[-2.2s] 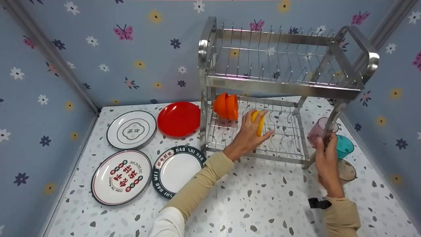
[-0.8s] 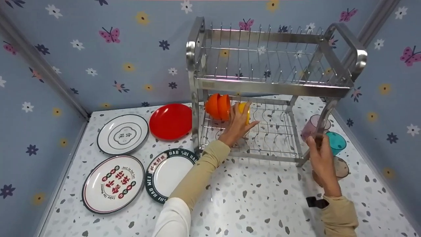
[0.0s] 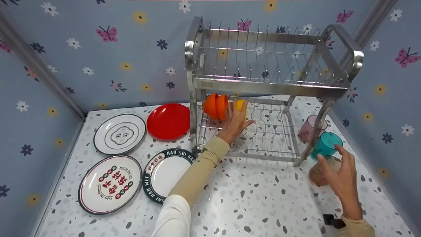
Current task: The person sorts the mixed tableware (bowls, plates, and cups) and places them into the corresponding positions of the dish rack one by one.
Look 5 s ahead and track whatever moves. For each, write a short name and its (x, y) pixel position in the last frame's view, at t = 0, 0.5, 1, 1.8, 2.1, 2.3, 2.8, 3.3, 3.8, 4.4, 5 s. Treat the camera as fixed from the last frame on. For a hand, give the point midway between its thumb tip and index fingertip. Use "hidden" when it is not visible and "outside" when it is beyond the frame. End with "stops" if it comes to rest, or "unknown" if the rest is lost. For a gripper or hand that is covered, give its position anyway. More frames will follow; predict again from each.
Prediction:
yellow bowl: (241, 107) (241, 106) (239, 103) (239, 101) (237, 100) (236, 98) hidden hidden hidden (231, 99) (231, 108)
translucent brown cup: (324, 171) (324, 171) (329, 170) (326, 168) (325, 168) (326, 167) (327, 168) (326, 166) (327, 169) (324, 170) (315, 173)
left hand: (247, 107) (246, 106) (244, 102) (242, 101) (240, 101) (238, 100) (235, 100) (233, 97) (238, 98) (242, 102) (248, 112)
right hand: (322, 148) (324, 156) (322, 160) (321, 161) (320, 161) (319, 161) (317, 159) (314, 160) (314, 161) (310, 162) (301, 162)

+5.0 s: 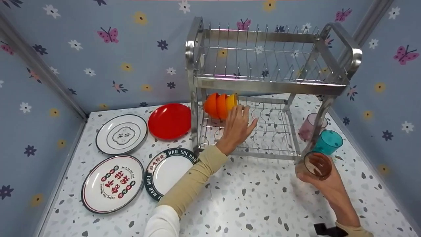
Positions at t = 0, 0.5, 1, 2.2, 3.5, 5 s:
translucent brown cup: (314, 167) (306, 166) (298, 165) (289, 156) (285, 159) (271, 155)
left hand: (248, 111) (254, 119) (259, 129) (276, 151) (274, 158) (275, 150)
right hand: (301, 159) (293, 160) (285, 159) (277, 152) (285, 150) (266, 159)

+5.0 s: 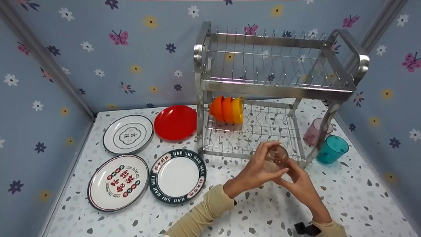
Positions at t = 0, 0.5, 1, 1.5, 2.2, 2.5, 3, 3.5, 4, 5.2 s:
translucent brown cup: (276, 159) (266, 151) (252, 140) (237, 131) (229, 127) (228, 128) (227, 129) stops
left hand: (279, 154) (269, 145) (254, 135) (239, 125) (229, 122) (227, 122) (226, 123) (224, 126) (222, 124) (226, 122)
right hand: (271, 163) (271, 161) (275, 161) (294, 162) (319, 160) (332, 158) (337, 156) unknown

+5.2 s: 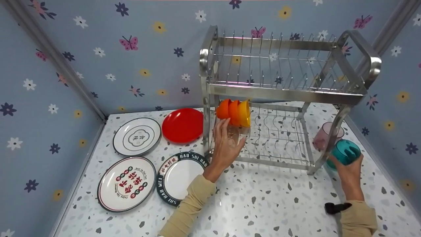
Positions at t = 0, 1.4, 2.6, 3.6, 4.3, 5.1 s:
translucent teal cup: (343, 155) (348, 168) (328, 178) (302, 176) (289, 174) (288, 174)
left hand: (233, 125) (245, 136) (262, 152) (274, 166) (282, 174) (282, 171)
right hand: (337, 148) (340, 160) (318, 170) (293, 168) (282, 168) (279, 167)

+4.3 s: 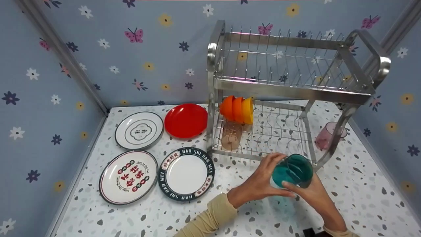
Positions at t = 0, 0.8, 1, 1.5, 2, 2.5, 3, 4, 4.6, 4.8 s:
translucent teal cup: (293, 172) (292, 172) (293, 171) (291, 173) (290, 170) (284, 168) (285, 168) (274, 150) (268, 139) (267, 137)
left hand: (285, 172) (285, 168) (286, 168) (284, 168) (282, 162) (285, 162) (287, 163) (274, 145) (267, 134) (265, 132)
right hand: (285, 166) (282, 165) (285, 162) (291, 162) (293, 167) (284, 172) (283, 171) (302, 167) (315, 165) (319, 165)

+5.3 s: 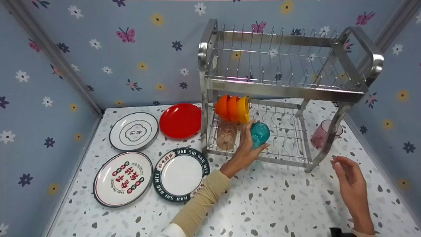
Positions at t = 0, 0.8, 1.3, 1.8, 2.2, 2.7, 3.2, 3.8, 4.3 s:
right hand: (331, 158) (337, 151) (335, 147) (329, 143) (326, 140) (327, 139) (326, 138) (323, 134) unknown

